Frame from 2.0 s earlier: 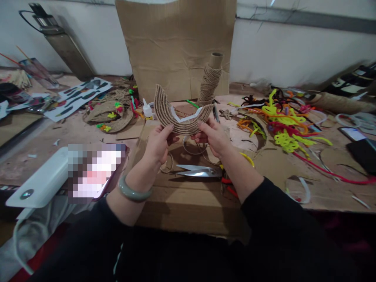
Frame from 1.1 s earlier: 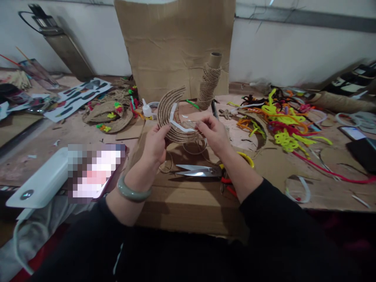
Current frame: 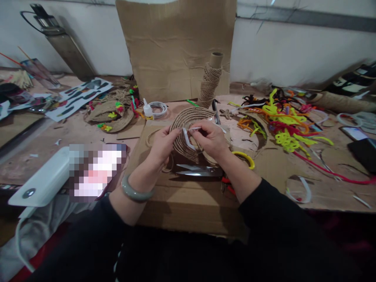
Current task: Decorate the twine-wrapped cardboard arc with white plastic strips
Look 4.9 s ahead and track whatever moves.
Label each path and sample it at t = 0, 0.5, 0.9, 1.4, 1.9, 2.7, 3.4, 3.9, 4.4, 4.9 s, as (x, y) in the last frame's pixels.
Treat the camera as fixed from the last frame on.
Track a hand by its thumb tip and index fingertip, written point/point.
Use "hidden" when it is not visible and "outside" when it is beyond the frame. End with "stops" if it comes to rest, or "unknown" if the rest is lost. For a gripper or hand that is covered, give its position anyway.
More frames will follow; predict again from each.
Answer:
twine-wrapped cardboard arc: (179, 132) (175, 132) (173, 131) (168, 128) (164, 127) (181, 130) (175, 129) (165, 123) (163, 122) (166, 119)
white plastic strip: (187, 139) (185, 137) (189, 135) (196, 131) (202, 130) hidden hidden hidden hidden hidden
left hand: (185, 129)/(184, 130) (180, 127)/(180, 129) (174, 124)/(174, 124) (169, 122)/(168, 123) (166, 120)/(165, 122) (187, 129)/(187, 129) (180, 124)/(179, 124) (170, 119)/(169, 121) (166, 118)/(165, 120) (170, 117)/(169, 118)
right hand: (192, 131)/(189, 134) (193, 133)/(191, 137) (195, 130)/(197, 134) (201, 120)/(204, 126) (221, 108)/(221, 119) (188, 130)/(190, 130) (190, 126)/(194, 132) (189, 133)/(190, 136) (190, 131)/(186, 131) (188, 128)/(190, 134)

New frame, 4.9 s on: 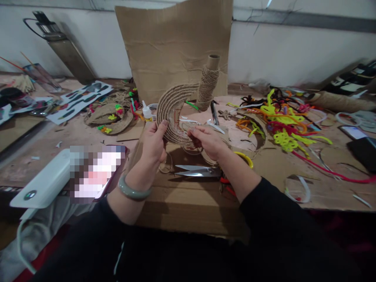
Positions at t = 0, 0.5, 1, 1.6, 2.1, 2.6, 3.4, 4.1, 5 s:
twine-wrapped cardboard arc: (164, 121) (161, 120) (160, 119) (165, 131) (160, 127) (161, 129) (162, 129) (164, 130) (165, 130)
thin white tape roll: (193, 147) (193, 147) (193, 147) (193, 147) (193, 147) (181, 150) (199, 128) (210, 133) (213, 158)
loose length of jute twine: (166, 164) (166, 164) (166, 164) (166, 164) (166, 164) (164, 163) (163, 163) (178, 155) (211, 152)
left hand: (168, 119)/(167, 120) (166, 118)/(165, 119) (163, 117)/(163, 118) (161, 117)/(162, 118) (146, 116)/(147, 113) (148, 116)/(148, 114) (148, 116)/(149, 114) (149, 117)/(150, 116) (151, 117)/(151, 117)
right hand: (186, 129)/(188, 135) (188, 125)/(185, 131) (183, 138)/(181, 136) (193, 126)/(191, 126) (202, 134)/(203, 132) (196, 142)/(196, 142) (211, 122)/(209, 122) (242, 92)/(235, 91) (239, 110)/(234, 109)

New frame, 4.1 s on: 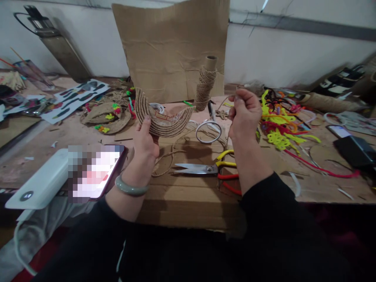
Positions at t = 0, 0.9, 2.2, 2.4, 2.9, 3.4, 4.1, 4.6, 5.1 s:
twine-wrapped cardboard arc: (163, 129) (164, 129) (163, 128) (161, 127) (169, 128) (182, 134) stops
thin white tape roll: (209, 132) (211, 155) stops
loose length of jute twine: (179, 153) (211, 149) (200, 100) (197, 105) (186, 116) (198, 113) (178, 121) (179, 123) (181, 119)
left hand: (148, 117)/(149, 115) (150, 117)/(150, 117) (154, 122)/(148, 117) (151, 120)/(145, 116) (159, 122)/(153, 115) (172, 123)/(172, 121) (175, 123)/(174, 123) (178, 126)/(177, 124) (179, 127)/(179, 124)
right hand: (238, 93)/(232, 91) (235, 110)/(231, 109) (200, 96)/(202, 105) (208, 97)/(207, 103) (183, 116)/(184, 121) (197, 115)/(198, 120) (181, 125)/(175, 127) (182, 127)/(179, 130) (186, 123)/(182, 127)

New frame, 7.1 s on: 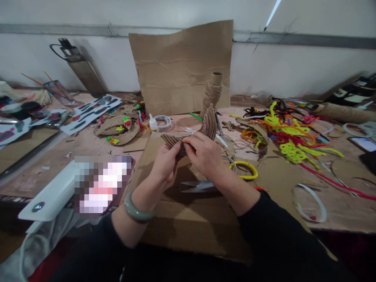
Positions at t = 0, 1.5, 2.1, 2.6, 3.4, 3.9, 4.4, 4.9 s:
twine-wrapped cardboard arc: (186, 146) (184, 147) (184, 149) (185, 150) (186, 151) (186, 153) stops
loose length of jute twine: (183, 139) (185, 142) (186, 143) (186, 145) (188, 144) (188, 147) (188, 146) (207, 129)
left hand: (186, 141)/(186, 138) (179, 137)/(179, 134) (179, 138)/(179, 135) (179, 139)/(179, 138) (185, 143)/(181, 135) (185, 143)/(182, 135) (186, 144)/(183, 135) (184, 142)/(179, 133)
right hand: (186, 143)/(181, 143) (189, 144)/(186, 145) (191, 146)/(187, 147) (194, 146)/(187, 147) (193, 146)/(190, 147) (191, 149)/(190, 151) (191, 148)/(189, 149) (206, 125)/(209, 116)

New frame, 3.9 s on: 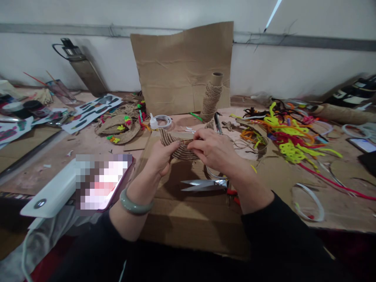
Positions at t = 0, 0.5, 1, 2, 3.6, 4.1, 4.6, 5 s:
loose length of jute twine: (188, 146) (189, 145) (207, 129) (206, 127) (197, 139) (197, 140) (197, 140) (194, 143)
right hand: (191, 148)/(191, 150) (191, 147)/(190, 148) (206, 124)/(209, 116) (204, 123)/(205, 126) (198, 139)/(200, 141) (198, 141)/(199, 142) (199, 141)/(199, 143) (197, 145)/(194, 146)

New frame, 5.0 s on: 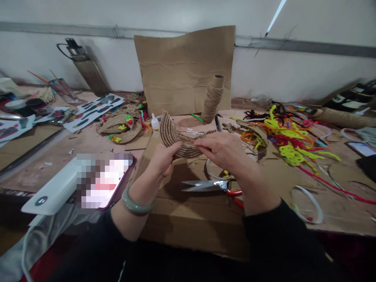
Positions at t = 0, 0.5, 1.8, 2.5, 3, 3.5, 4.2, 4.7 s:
twine-wrapped cardboard arc: (186, 150) (186, 151) (184, 150) (182, 145) (181, 143) stops
right hand: (198, 146)/(196, 147) (200, 145)/(197, 149) (200, 146)/(196, 138) (200, 143)/(196, 139) (198, 143)/(194, 137) (201, 143)/(196, 140) (202, 144)/(202, 146) (199, 145)/(201, 147)

